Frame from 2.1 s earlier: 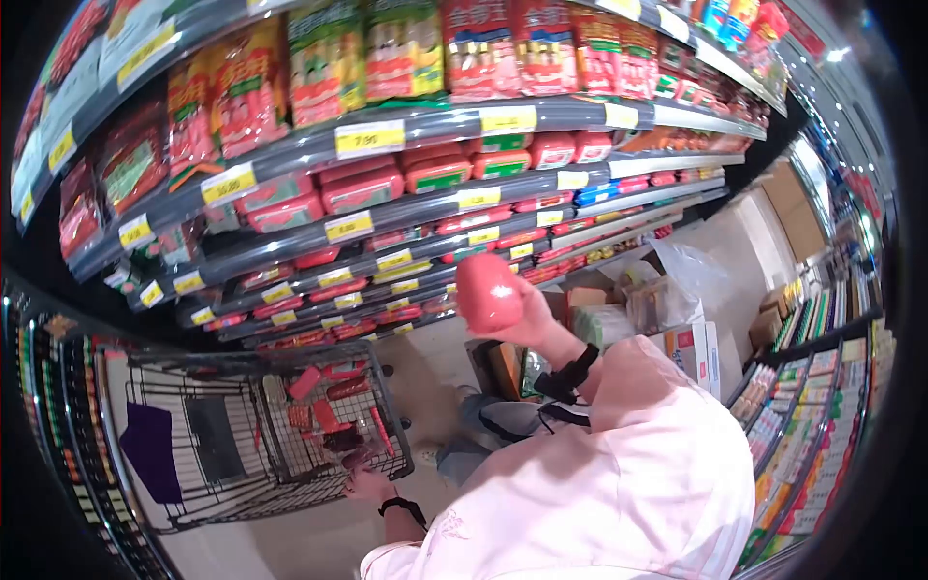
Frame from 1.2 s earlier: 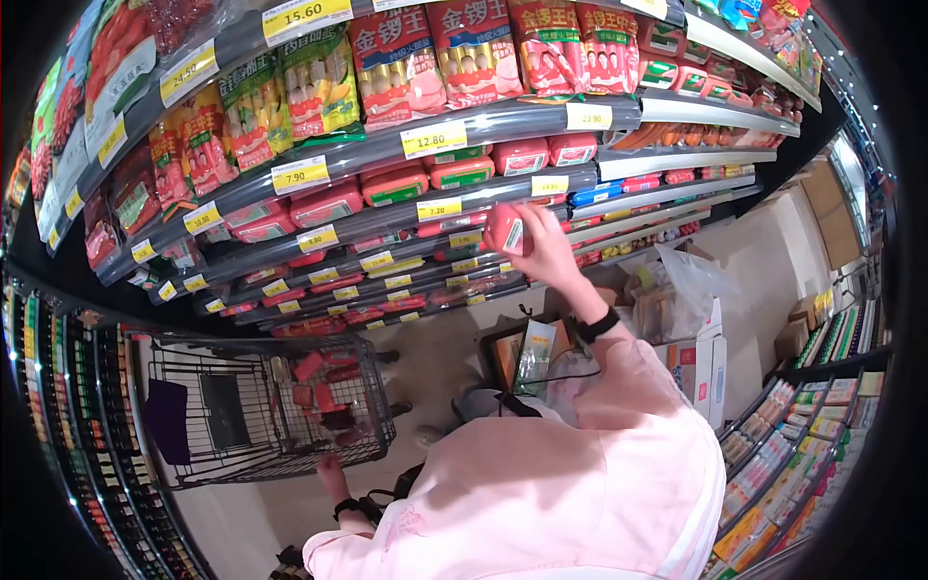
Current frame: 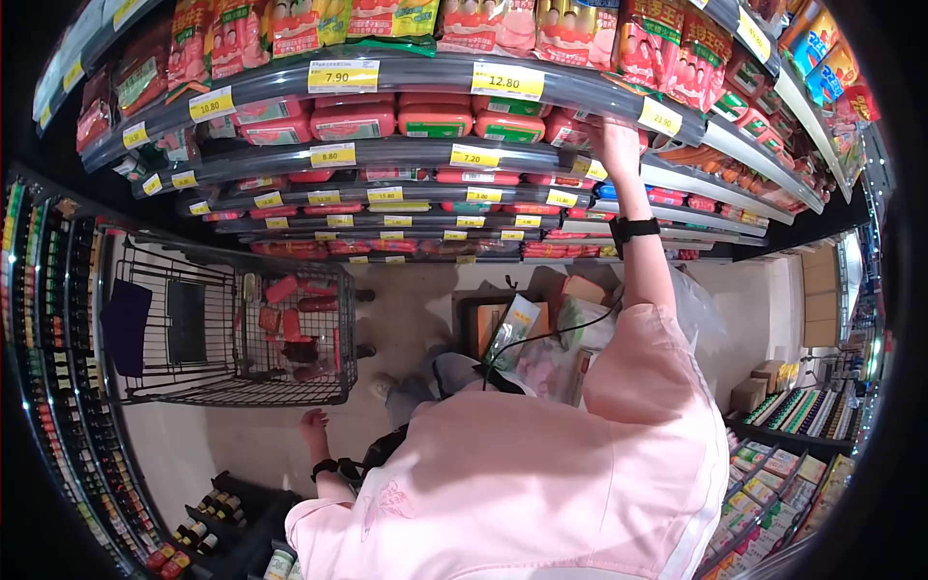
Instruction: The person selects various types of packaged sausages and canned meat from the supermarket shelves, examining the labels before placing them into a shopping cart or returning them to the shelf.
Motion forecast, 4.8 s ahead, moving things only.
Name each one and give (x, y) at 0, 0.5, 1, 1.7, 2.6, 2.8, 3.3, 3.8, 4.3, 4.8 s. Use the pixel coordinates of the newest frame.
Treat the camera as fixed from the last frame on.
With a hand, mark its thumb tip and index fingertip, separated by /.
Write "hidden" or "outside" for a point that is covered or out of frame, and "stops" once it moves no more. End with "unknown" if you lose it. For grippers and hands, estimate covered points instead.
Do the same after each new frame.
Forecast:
small pink ham block: (592, 130) (583, 126) (589, 150) (596, 119) (583, 121) (571, 126) hidden hidden hidden hidden
left hand: (315, 415)/(319, 410) (317, 417)/(320, 412) (302, 408)/(304, 401) (301, 423)/(304, 418) (303, 409)/(304, 405) (292, 406)/(293, 402) (312, 398)/(315, 394) (313, 393)/(317, 387) (315, 388)/(318, 384) (311, 396)/(312, 393)
right hand: (587, 124)/(596, 109) (589, 142)/(596, 118) (617, 160)/(598, 158) (618, 113)/(625, 117) (596, 116)/(612, 115) (579, 118)/(587, 101) (575, 98)/(581, 84) (580, 108)/(588, 92) (583, 107)/(589, 90) (588, 117)/(599, 111)

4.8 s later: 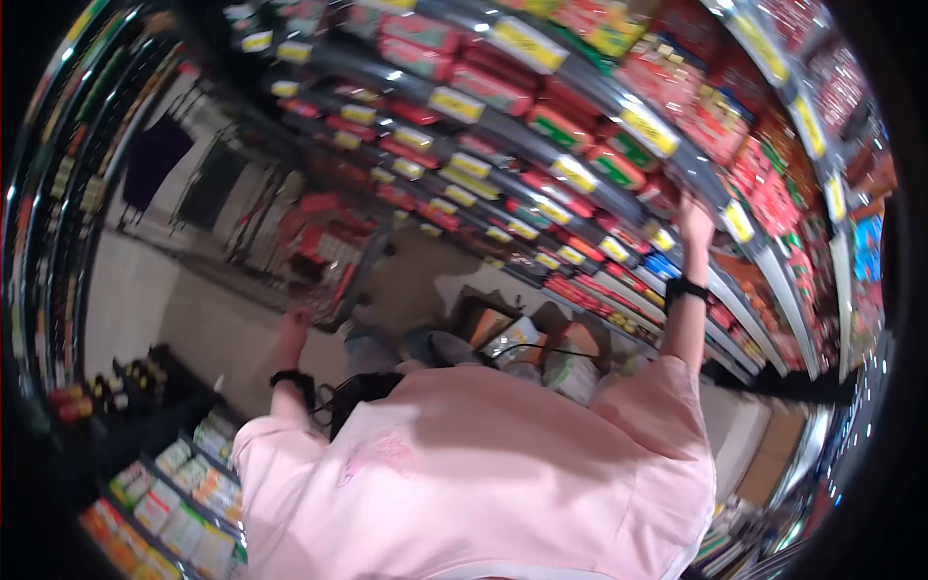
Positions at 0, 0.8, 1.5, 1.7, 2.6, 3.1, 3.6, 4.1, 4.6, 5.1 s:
large pink ham block with pale label: (319, 204) (319, 204) (300, 204) (277, 231) (238, 245) (226, 219) (221, 234) (226, 247) (250, 239) (325, 208)
orange-red ham block with green label: (307, 241) (307, 241) (307, 241) (307, 241) (282, 212) (417, 224) (510, 189) (588, 127) (589, 128) (572, 107)
left hand: (305, 314)/(307, 312) (276, 284)/(275, 278) (274, 277)/(275, 263) (257, 251)/(255, 244) (223, 222)/(237, 225) (207, 196)/(224, 194) (200, 212)/(217, 210) (205, 225)/(217, 222) (229, 216)/(238, 214) (304, 192)/(306, 187)
right hand: (681, 193)/(690, 193) (340, 230)/(345, 220) (302, 209)/(307, 202) (282, 218)/(275, 230) (286, 210)/(284, 215) (417, 233)/(416, 213) (504, 204)/(517, 187) (574, 121)/(585, 105) (566, 121)/(578, 101) (335, 208)/(349, 186)

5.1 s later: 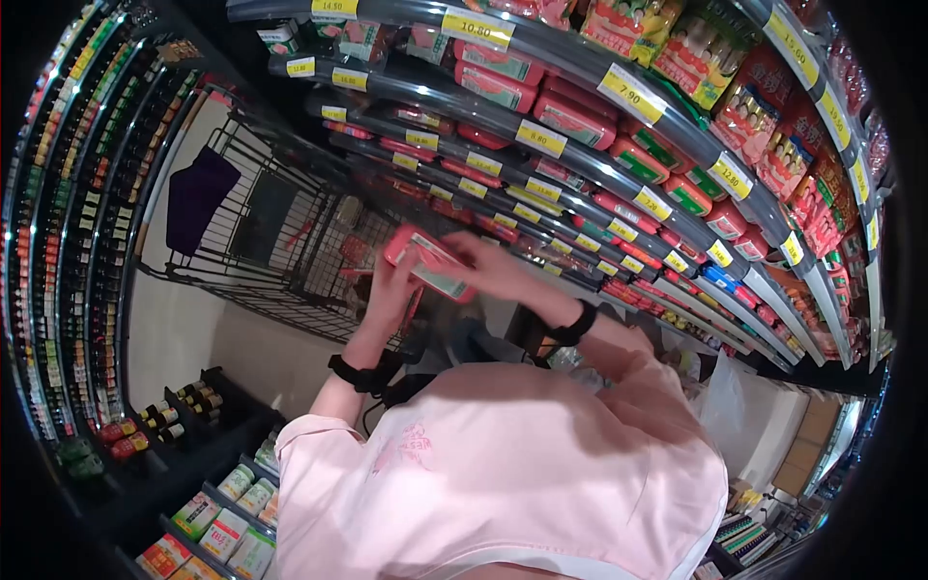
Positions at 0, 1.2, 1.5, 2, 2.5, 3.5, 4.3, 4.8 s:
large pink ham block with pale label: (431, 264) (578, 98) stops
square luncheon meat packet: (354, 249) (354, 249) (354, 249) (354, 249) (352, 246) (378, 58) hidden hidden
left hand: (408, 251)/(403, 240) (306, 292)/(308, 282) (299, 295)/(303, 286) (306, 313)/(300, 304) (313, 321)/(311, 304) stops
right hand: (448, 267)/(453, 238) (576, 99)/(590, 88) (578, 100)/(594, 91) (388, 269)/(386, 247) (341, 256)/(338, 234) (372, 85)/(368, 71) (358, 154)/(351, 141) (335, 211)/(328, 203)

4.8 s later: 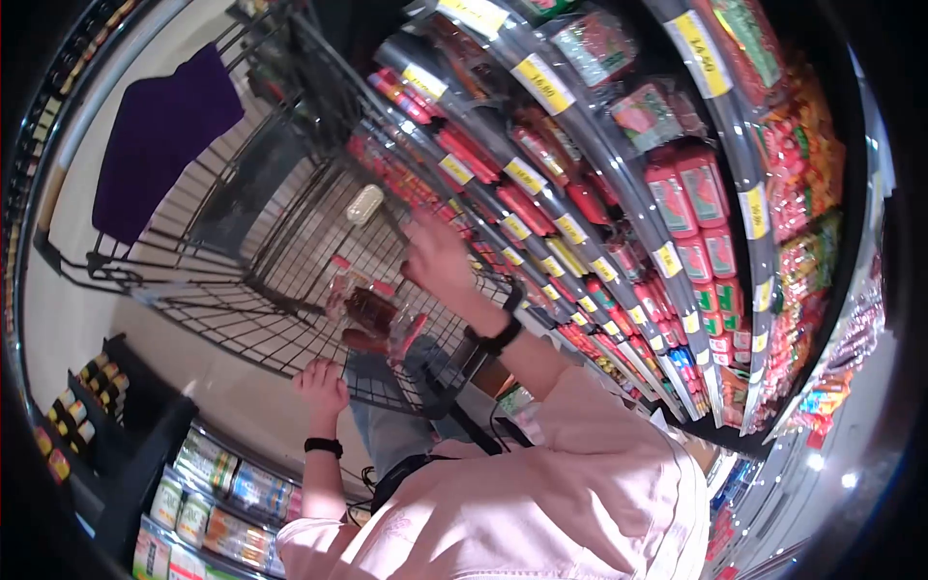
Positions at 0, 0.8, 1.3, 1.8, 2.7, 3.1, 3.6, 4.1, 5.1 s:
thick brown sausage with yellow label: (364, 342) (364, 342) (364, 342) (364, 342) (364, 342) (364, 342) (363, 335) (408, 292) (406, 285)
right hand: (428, 252)/(420, 235) (674, 120)/(684, 119) (684, 132)/(687, 140) (600, 161)/(626, 146) (375, 325)/(377, 300) (383, 319)/(373, 294) (372, 340)/(367, 327) (414, 297)/(415, 288) (374, 293)/(380, 270)

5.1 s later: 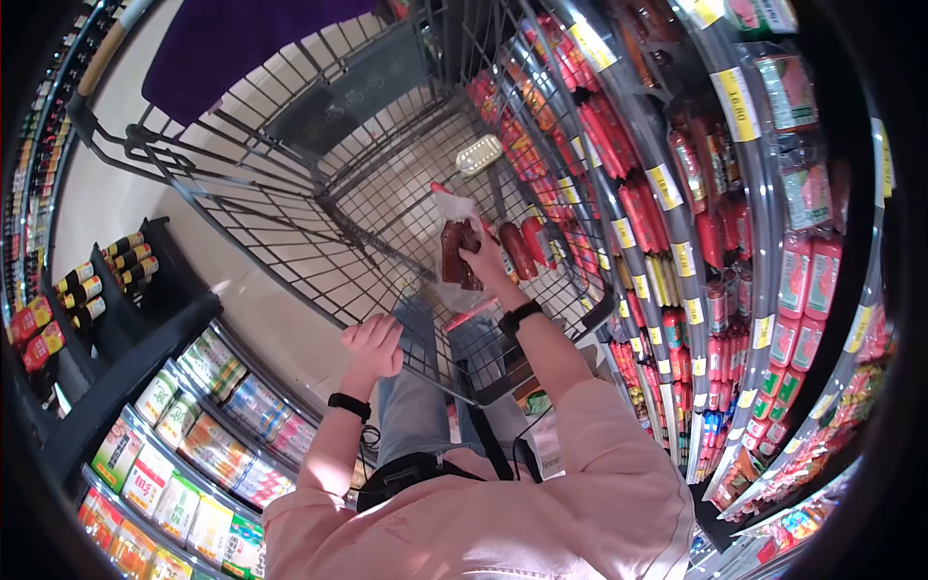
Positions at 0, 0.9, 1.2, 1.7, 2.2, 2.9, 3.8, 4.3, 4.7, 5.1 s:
clear vacuum pack of dark sausages: (461, 252) (622, 41) (640, 48) hidden hidden (652, 36) stops
luncheon meat can with gold lid: (478, 154) (478, 154) (478, 154) (478, 154) (478, 154) (478, 154) (484, 152) (772, 18) (753, 6) (752, 11)
right hand: (462, 255)/(475, 232) (650, 52)/(639, 39) (675, 44)/(670, 34) unknown

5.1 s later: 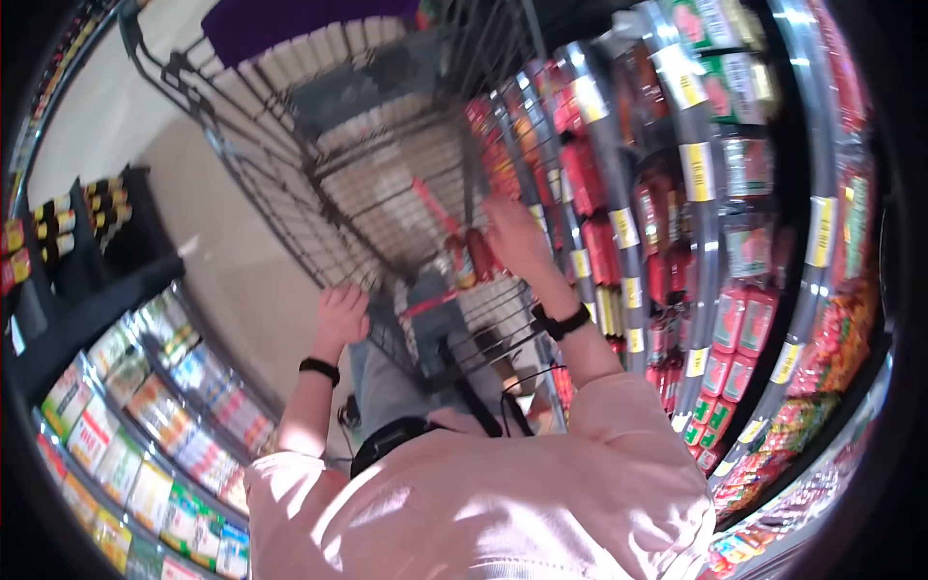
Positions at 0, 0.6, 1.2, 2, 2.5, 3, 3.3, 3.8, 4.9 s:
thin red sausage stick: (431, 303) (424, 305) (431, 189) (520, 319) (524, 396) (513, 416) (518, 412) (505, 371) (461, 311)
thin red sausage stick: (435, 204) (435, 204) (437, 186) (521, 316) (524, 381) (510, 400) (517, 398) (519, 389) (534, 278)
left hand: (365, 318)/(365, 295) (365, 314)/(366, 294) (363, 313)/(367, 293) (368, 315)/(376, 305) (436, 367)/(452, 362) (518, 411)/(513, 402) (523, 407)/(516, 401) (504, 362)/(497, 359) (444, 294)/(442, 295)
right hand: (505, 226)/(501, 207) (429, 305)/(426, 298) (433, 203)/(444, 189) (516, 330)/(510, 298) (513, 397)/(515, 385) (507, 416)/(505, 403) (519, 413)/(512, 405) (516, 397)/(512, 386) (530, 292)/(541, 257)

